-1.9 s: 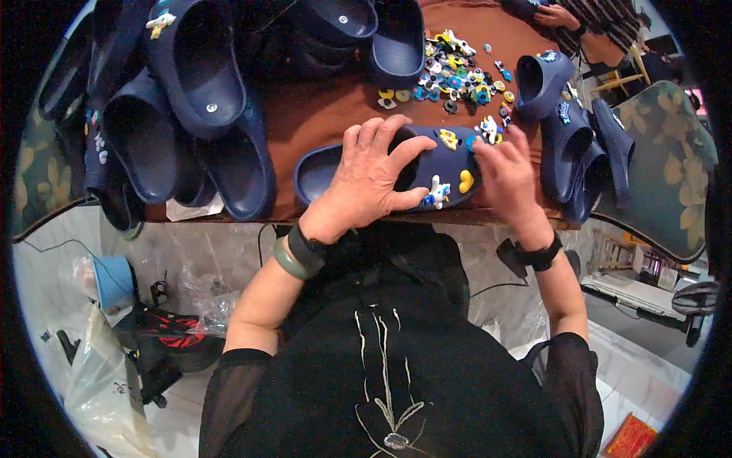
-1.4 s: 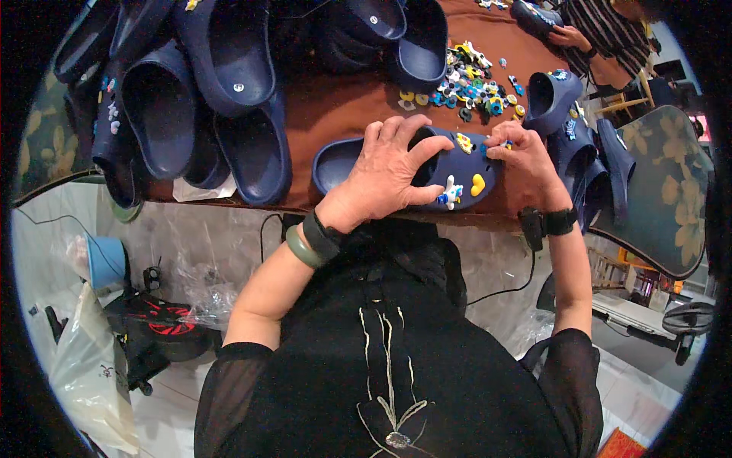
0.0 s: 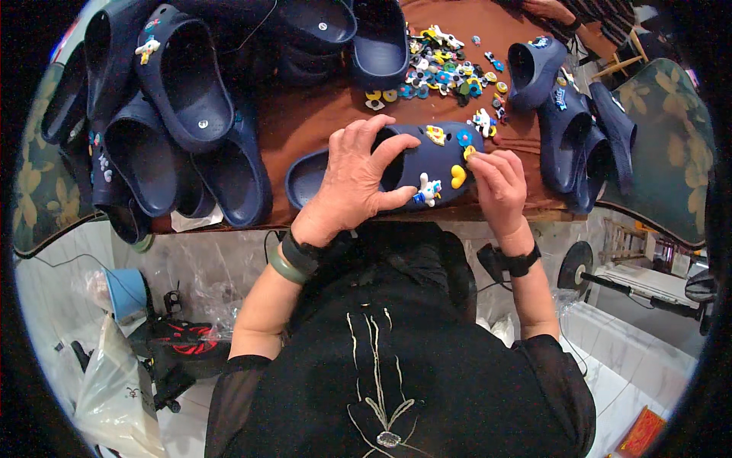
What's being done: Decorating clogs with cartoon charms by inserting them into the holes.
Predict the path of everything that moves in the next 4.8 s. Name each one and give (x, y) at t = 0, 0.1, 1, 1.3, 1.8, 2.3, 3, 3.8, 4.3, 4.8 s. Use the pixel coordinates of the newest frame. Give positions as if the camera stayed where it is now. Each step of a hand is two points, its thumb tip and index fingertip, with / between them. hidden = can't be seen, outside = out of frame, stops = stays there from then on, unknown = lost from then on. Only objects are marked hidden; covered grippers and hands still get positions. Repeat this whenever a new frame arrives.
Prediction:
navy clog with yellow heart charm: (400, 169) (401, 170) (398, 171) (399, 172) (401, 171) (399, 169) (403, 164) (389, 150) (375, 146) (422, 120)
round yellow charm: (469, 152) (469, 155) (465, 156) (467, 149) (466, 156) (460, 159) (459, 151) (443, 118) (406, 86) (442, 35)
blue flower charm: (464, 137) (464, 137) (464, 137) (464, 137) (464, 137) (464, 137) (464, 137) (445, 106) (404, 76) (440, 33)
navy clog with blue and yellow charms: (534, 71) (534, 71) (534, 71) (534, 71) (534, 71) (534, 71) (534, 71) (534, 71) (521, 62) (518, 66)
left hand: (409, 190)/(412, 142) (410, 192)/(414, 143) (410, 192)/(415, 144) (409, 190)/(411, 142) (411, 190)/(414, 142) (408, 192)/(414, 146) (405, 187)/(405, 140) (352, 141)/(355, 130) (341, 156)/(347, 143) (399, 121)/(399, 108)
right hand: (475, 167)/(473, 159) (478, 175)/(471, 161) (471, 189)/(463, 162) (472, 160)/(475, 151) (478, 183)/(469, 161) (477, 187)/(464, 164) (477, 189)/(468, 157) (525, 103)/(563, 98) (528, 82)/(537, 80) (473, 176)/(483, 133)

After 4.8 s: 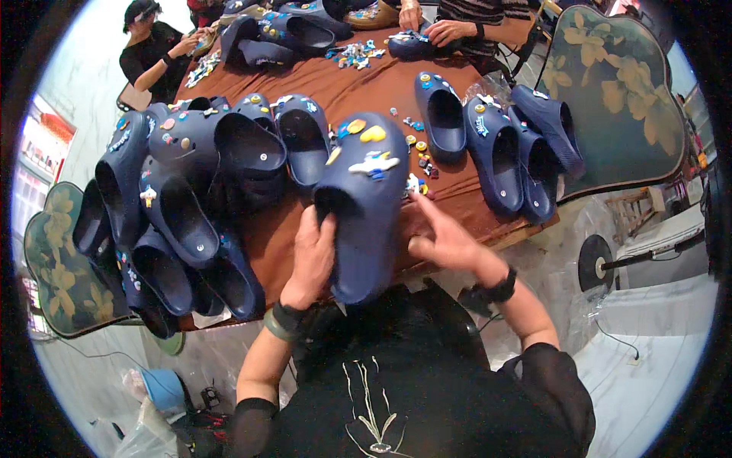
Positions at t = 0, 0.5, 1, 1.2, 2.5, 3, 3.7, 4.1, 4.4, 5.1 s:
navy clog with yellow heart charm: (361, 204) (525, 111) (524, 117) (515, 116) stops
round yellow charm: (356, 126) (503, 64) (489, 78) (477, 76) (477, 76) (477, 76) (477, 76) hidden hidden hidden
blue flower charm: (343, 131) (497, 51) hidden hidden hidden hidden hidden hidden hidden hidden
pile of cartoon charms: (372, 149) (372, 149) (372, 149) (372, 149) (364, 155) (366, 165) (344, 176) (341, 172) (340, 185) (340, 185)
left hand: (333, 214)/(333, 204) (438, 228)/(435, 216) (386, 245)/(383, 234) (382, 248)/(380, 236) (318, 282)/(315, 277) (316, 286)/(314, 280) (315, 279)/(312, 274) (319, 278)/(314, 274) (321, 276)/(316, 272) (326, 275)/(321, 270)
right hand: (409, 236)/(412, 195) (553, 147)/(549, 148) (566, 142)/(563, 137) (472, 164)/(476, 142) (397, 186)/(412, 158) (358, 131)/(353, 118) (373, 200)/(358, 174) (378, 204)/(363, 183) (327, 145)/(328, 129) (261, 111)/(266, 116)

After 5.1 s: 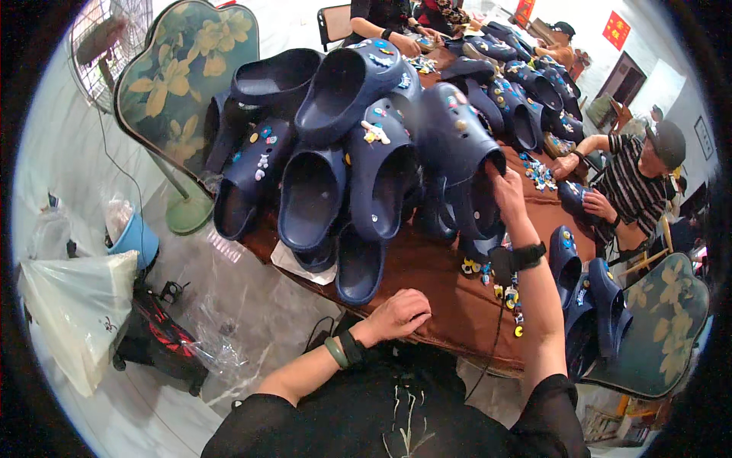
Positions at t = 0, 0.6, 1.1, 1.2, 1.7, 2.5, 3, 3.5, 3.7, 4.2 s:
navy clog with lollipop charms: (462, 155) (464, 206) (494, 273) (486, 300) (468, 332) (470, 329) (466, 330) stops
navy clog with white dog charm: (381, 168) (392, 169) (421, 250) (424, 285) (413, 304) (418, 290) (417, 294) stops
left hand: (428, 317)/(428, 311) (380, 176)/(360, 137) (385, 263)/(383, 222) (391, 293)/(394, 254) (390, 310)/(400, 275) (439, 330)/(456, 309) (442, 329)/(458, 307) (440, 329)/(449, 311) (439, 330)/(447, 311) (435, 328)/(440, 310)
right hand: (488, 167)/(483, 172) (482, 211)/(472, 216) (508, 296)/(503, 279) (496, 323)/(497, 307) (470, 358)/(498, 336) (486, 316)/(490, 326) (495, 309)/(494, 323) (484, 325)/(485, 338) (492, 329)/(484, 338) (524, 304)/(521, 302)

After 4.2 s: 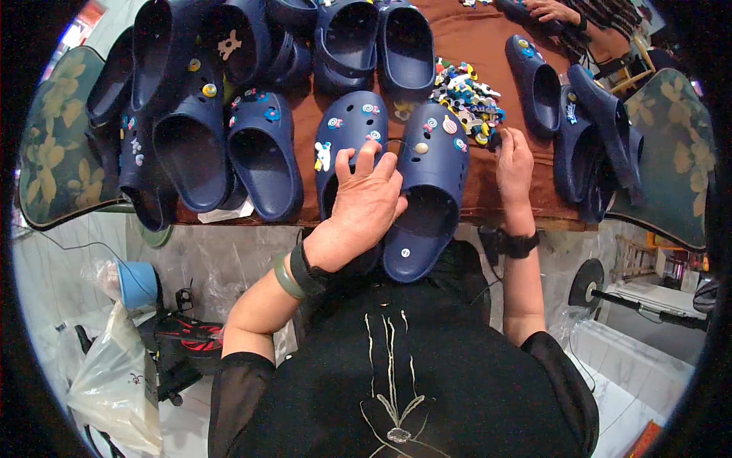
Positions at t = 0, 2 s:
navy clog with white dog charm: (351, 172) (351, 145)
right hand: (503, 134)/(497, 133) (447, 119)/(446, 120)

